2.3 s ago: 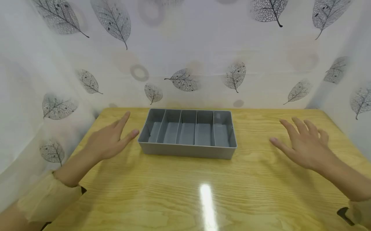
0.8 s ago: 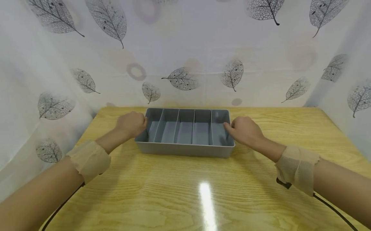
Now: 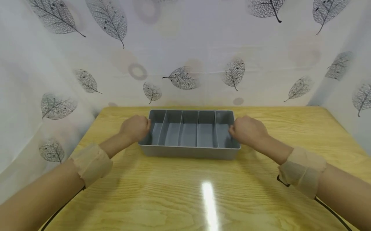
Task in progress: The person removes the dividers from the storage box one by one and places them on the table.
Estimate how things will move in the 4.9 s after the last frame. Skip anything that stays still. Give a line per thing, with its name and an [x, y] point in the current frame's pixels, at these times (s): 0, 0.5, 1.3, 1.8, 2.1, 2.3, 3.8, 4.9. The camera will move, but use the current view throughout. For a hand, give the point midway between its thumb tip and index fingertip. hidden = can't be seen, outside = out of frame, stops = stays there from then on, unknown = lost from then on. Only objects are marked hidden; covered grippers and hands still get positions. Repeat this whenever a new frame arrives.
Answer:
gray plastic storage box: [190, 135] [200, 144] [207, 167] [207, 167] [208, 164] [208, 164] [211, 161] [210, 158]
gray plastic divider: [216, 129] [216, 129] [216, 129] [216, 129] [216, 129] [216, 129] [240, 157] [239, 154]
left hand: [146, 126] [152, 137] [152, 162] [151, 160] [155, 147] [162, 139] [176, 172] [175, 170]
right hand: [237, 132] [250, 142] [262, 166] [263, 166] [263, 159] [256, 148] [246, 164] [246, 160]

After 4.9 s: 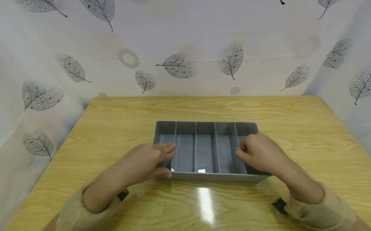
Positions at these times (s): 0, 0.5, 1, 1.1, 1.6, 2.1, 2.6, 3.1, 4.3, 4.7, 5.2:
gray plastic divider: [238, 148] [237, 147] [236, 147] [237, 147] [237, 146] [238, 142] [240, 140] [242, 138] [283, 93] [282, 107] [273, 117]
right hand: [245, 153] [244, 152] [242, 153] [242, 154] [243, 153] [247, 149] [250, 145] [251, 142] [289, 107] [285, 110] [279, 116]

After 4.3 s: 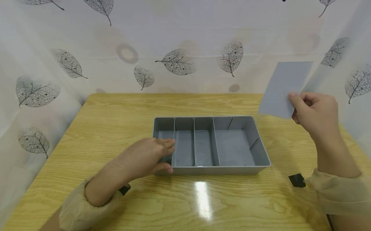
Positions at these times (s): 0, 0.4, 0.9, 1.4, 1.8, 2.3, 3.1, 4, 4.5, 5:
gray plastic divider: [285, 89] [283, 104] [273, 114] [268, 109] stops
right hand: [289, 105] [285, 107] [279, 114] [271, 117] [268, 114] [254, 122] [221, 158] stops

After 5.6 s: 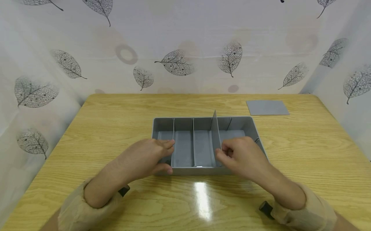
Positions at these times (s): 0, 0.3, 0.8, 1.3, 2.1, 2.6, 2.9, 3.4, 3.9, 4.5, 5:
gray plastic divider: [217, 138] [217, 137] [221, 132] [244, 113] [286, 86] [283, 96] [281, 103] [275, 116] [274, 122] [276, 124] [273, 122]
right hand: [223, 157] [225, 156] [235, 150] [260, 132] [303, 103] [306, 101] [304, 106] [296, 115] [294, 127] [293, 131] [289, 129]

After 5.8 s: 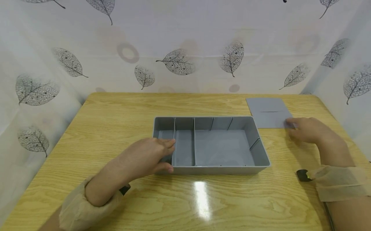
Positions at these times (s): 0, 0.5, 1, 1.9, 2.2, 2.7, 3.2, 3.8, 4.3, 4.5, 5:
gray plastic divider: [195, 141] [195, 141] [195, 141] [195, 141] [195, 141] [195, 140] [194, 138] [195, 135] [195, 131] [194, 127] [214, 103]
right hand: [289, 123] [275, 114] [229, 141] [200, 159] [202, 159] [202, 157] [201, 156] [201, 153] [203, 150] [206, 146] [231, 124]

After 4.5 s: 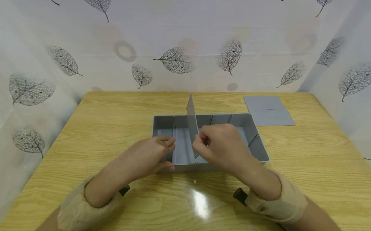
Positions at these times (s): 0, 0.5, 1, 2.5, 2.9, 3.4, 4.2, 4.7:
gray plastic divider: [193, 126] [213, 102] [287, 87] [280, 139] [278, 137] [276, 133] stops
left hand: [173, 160] [173, 160] [173, 161] [173, 160] [173, 160] [174, 160] [172, 160] [153, 152]
right hand: [204, 144] [229, 123] [312, 99] [288, 140] [276, 145] [276, 141] [276, 128] [250, 113]

